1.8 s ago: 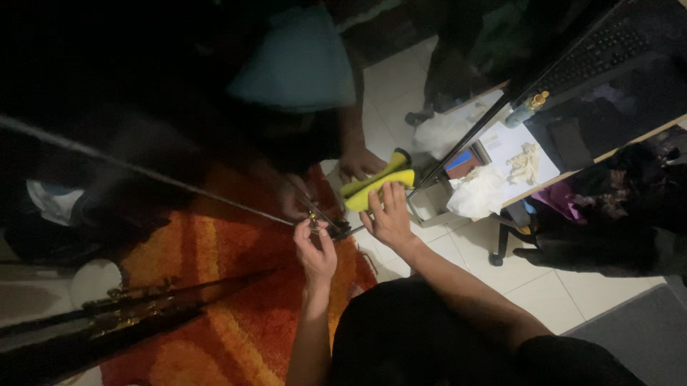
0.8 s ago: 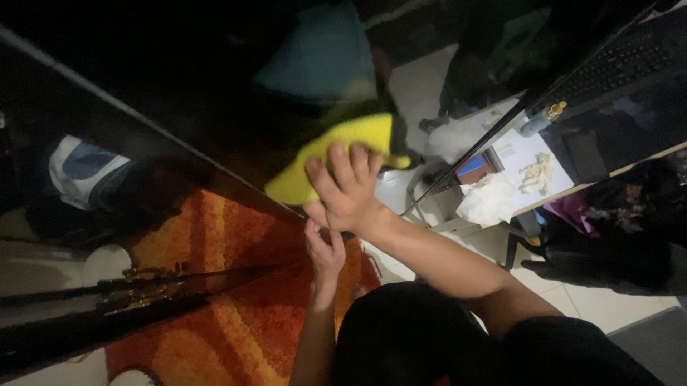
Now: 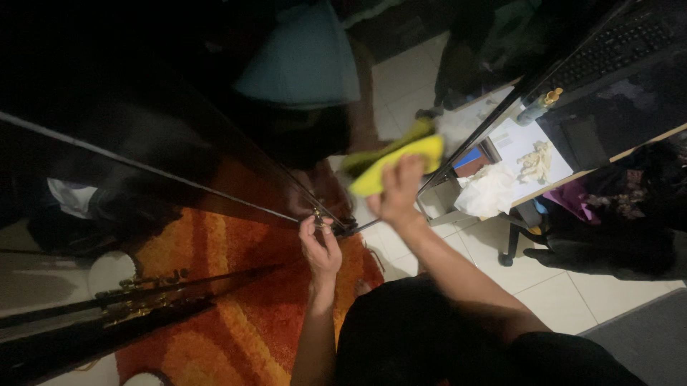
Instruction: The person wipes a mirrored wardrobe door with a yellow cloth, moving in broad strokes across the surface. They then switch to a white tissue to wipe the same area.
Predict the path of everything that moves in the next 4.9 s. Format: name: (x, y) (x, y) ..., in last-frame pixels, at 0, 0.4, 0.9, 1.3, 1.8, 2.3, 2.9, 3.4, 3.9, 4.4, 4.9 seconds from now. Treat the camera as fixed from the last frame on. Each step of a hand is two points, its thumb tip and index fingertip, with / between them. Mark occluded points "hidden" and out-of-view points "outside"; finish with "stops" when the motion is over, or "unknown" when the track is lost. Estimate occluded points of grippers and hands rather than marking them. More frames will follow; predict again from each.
yellow microfiber cloth: (397, 164) (458, 134) (437, 143) (355, 190) (374, 147) (477, 90) (365, 84) (237, 76) outside outside outside
left hand: (326, 226)/(314, 216) (317, 226)/(304, 216) (337, 226)/(326, 213) (335, 228)/(324, 213) (319, 228)/(308, 216) (306, 227)/(294, 217) (314, 225)/(306, 214) (309, 225)/(301, 214) (308, 223)/(300, 213) (305, 220)/(297, 208) (302, 215)/(295, 201)
right hand: (371, 189)/(386, 163) (431, 149)/(465, 121) (396, 158)/(435, 138) (338, 212)/(343, 188) (351, 180)/(357, 145) (432, 115)/(469, 78) (325, 134)/(346, 74) (222, 135)/(178, 83) outside outside outside

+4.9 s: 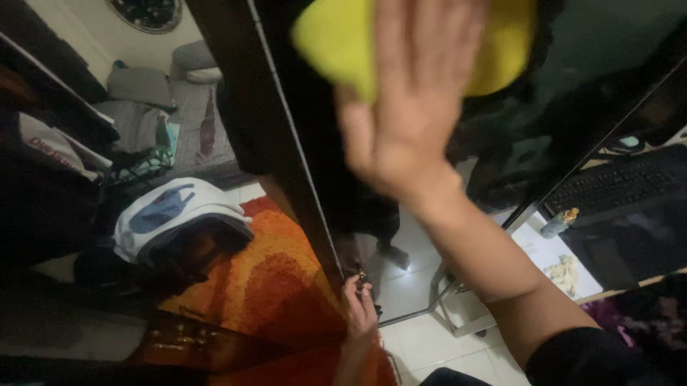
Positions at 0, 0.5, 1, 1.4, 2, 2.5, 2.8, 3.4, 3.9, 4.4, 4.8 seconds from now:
yellow microfiber cloth: (416, 43) (420, 44) (642, 8) (579, 124) (443, 46) (389, 103) (382, 183) (380, 248) (423, 109) (601, 61) (604, 77)
right hand: (354, 84)/outside (361, 98)/(384, 7) (559, 34)/outside (514, 149)/(568, 104) (377, 83)/outside (347, 160)/(373, 88) (353, 224)/(369, 182) (360, 277)/(366, 248) (374, 167)/(394, 91) (549, 74)/(631, 12) (553, 93)/(633, 36)

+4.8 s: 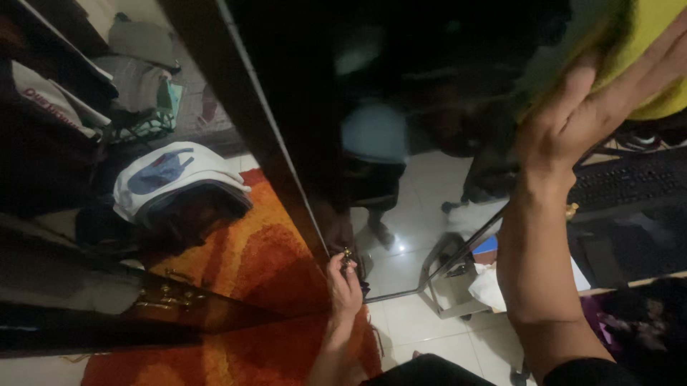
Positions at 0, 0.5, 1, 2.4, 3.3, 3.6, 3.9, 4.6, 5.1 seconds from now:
yellow microfiber cloth: (639, 59) (463, 34) (388, 9) (561, 18) (486, 77) (616, 81) (560, 155) (546, 31) (328, 45)
right hand: (580, 72)/(681, 14) (381, 80)/outside (327, 65)/outside (474, 38)/outside (422, 123)/(462, 57) (524, 119)/(607, 58) (503, 170)/(555, 135) (459, 27)/outside (290, 89)/outside

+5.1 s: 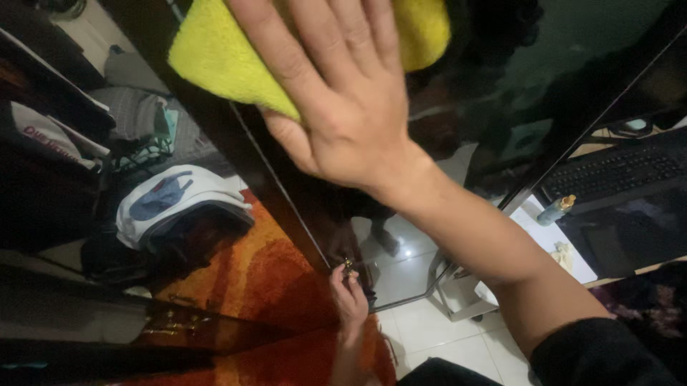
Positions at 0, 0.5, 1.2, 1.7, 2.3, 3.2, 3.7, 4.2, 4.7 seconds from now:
yellow microfiber cloth: (306, 45) (545, 0) (604, 13) (465, 24) (388, 160) (416, 185) (444, 107) (460, 35) (453, 177)
left hand: (351, 278)/(342, 265) (352, 277)/(342, 266) (357, 276)/(349, 264) (362, 273)/(353, 261) (364, 275)/(356, 261) (445, 211)/(428, 189) (513, 114)/(460, 79) outside (496, 161)/(475, 151)
right hand: (274, 96)/(252, 1) (462, 22)/outside (569, 9)/outside (353, 32)/outside (349, 196)/(371, 150) (483, 209)/(472, 171) (666, 106)/outside (660, 105)/(649, 73) (644, 109)/(623, 89)

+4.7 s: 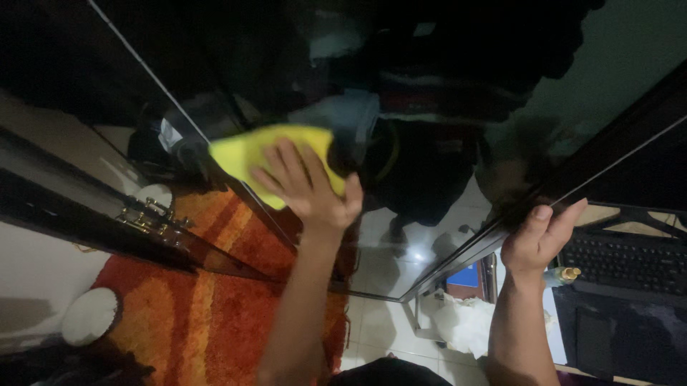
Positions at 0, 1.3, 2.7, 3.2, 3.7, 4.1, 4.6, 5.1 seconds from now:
yellow microfiber cloth: (277, 161) (356, 56) (472, 125) (473, 172) (474, 208) (434, 243) (419, 147) (358, 86)
left hand: (352, 175)/(302, 148) (471, 43)/outside (513, 160)/(535, 120) unknown
right hand: (542, 210)/(553, 183) (534, 216)/(523, 193) (547, 219)/(527, 201) (542, 221)/(523, 205) (549, 225)/(526, 201) (551, 224)/(531, 209) (571, 233)/(538, 219) (586, 243)/(560, 234)

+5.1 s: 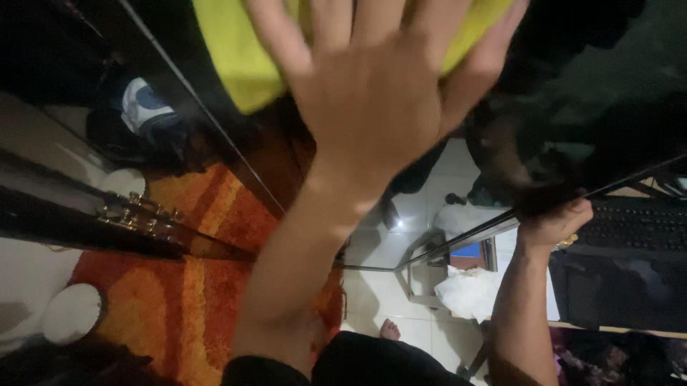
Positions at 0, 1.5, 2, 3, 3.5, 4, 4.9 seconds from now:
yellow microfiber cloth: (338, 38) (406, 124) (447, 35) (404, 227) (438, 196) (515, 101) (423, 229)
left hand: (510, 9)/outside (467, 146)/(464, 112) (599, 32)/outside (424, 240)/(430, 227) (460, 212)/(484, 197) (517, 126)/(533, 120) (445, 242)/(457, 227)
right hand: (572, 196)/(545, 190) (553, 184)/(525, 168) (552, 187)/(536, 153) (540, 177)/(514, 169) (559, 194)/(518, 170) (549, 192)/(519, 157) (562, 193)/(530, 187)

